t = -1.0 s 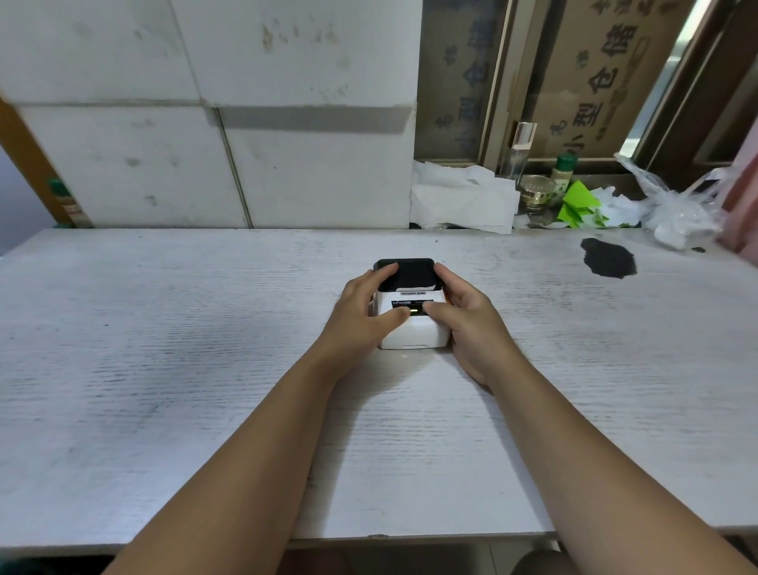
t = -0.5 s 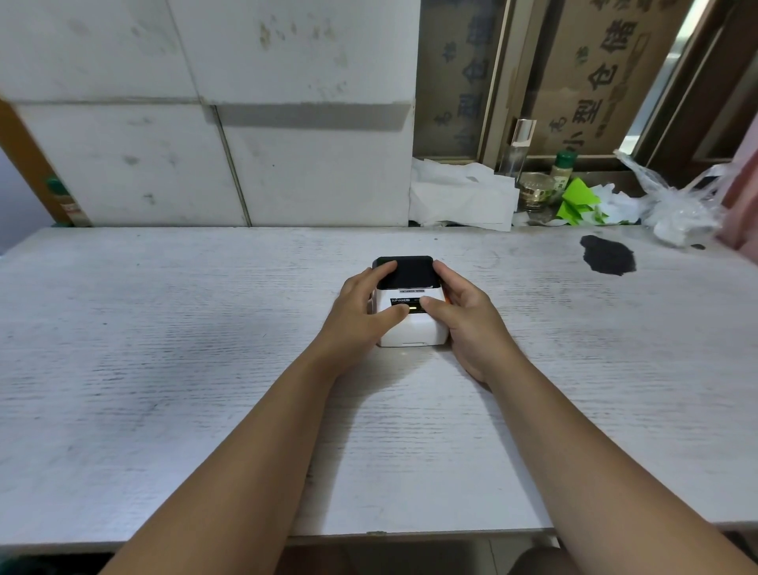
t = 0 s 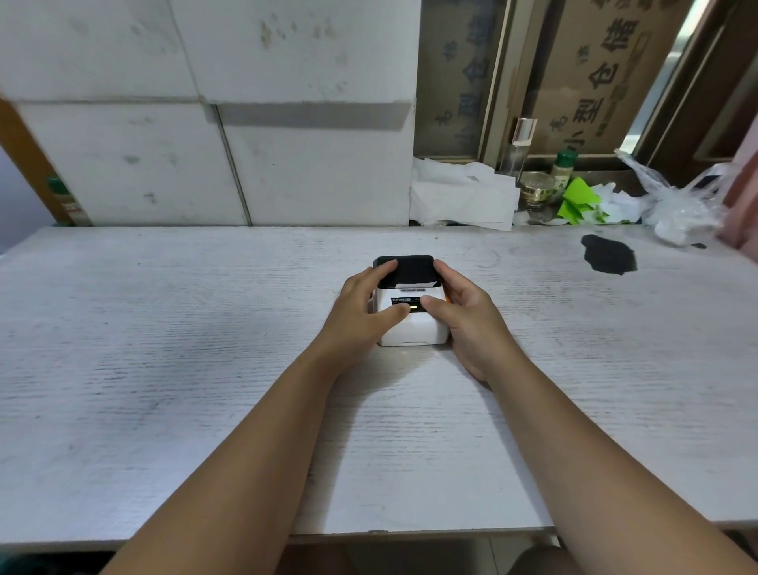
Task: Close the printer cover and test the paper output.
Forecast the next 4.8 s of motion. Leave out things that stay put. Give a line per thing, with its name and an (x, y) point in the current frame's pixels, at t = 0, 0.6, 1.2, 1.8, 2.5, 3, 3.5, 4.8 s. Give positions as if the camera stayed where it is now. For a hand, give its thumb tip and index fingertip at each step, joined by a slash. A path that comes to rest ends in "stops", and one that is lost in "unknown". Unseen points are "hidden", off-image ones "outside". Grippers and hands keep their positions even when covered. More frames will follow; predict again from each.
left hand: (408, 305)/(399, 258) (405, 302)/(398, 257) (404, 301)/(398, 256) (400, 300)/(397, 256) (397, 297)/(397, 255) stops
right hand: (422, 304)/(424, 265) (421, 301)/(424, 256) (424, 306)/(421, 268) (420, 304)/(423, 261) (413, 304)/(419, 259) (415, 304)/(425, 257) (420, 307)/(423, 255) (430, 289)/(427, 259)

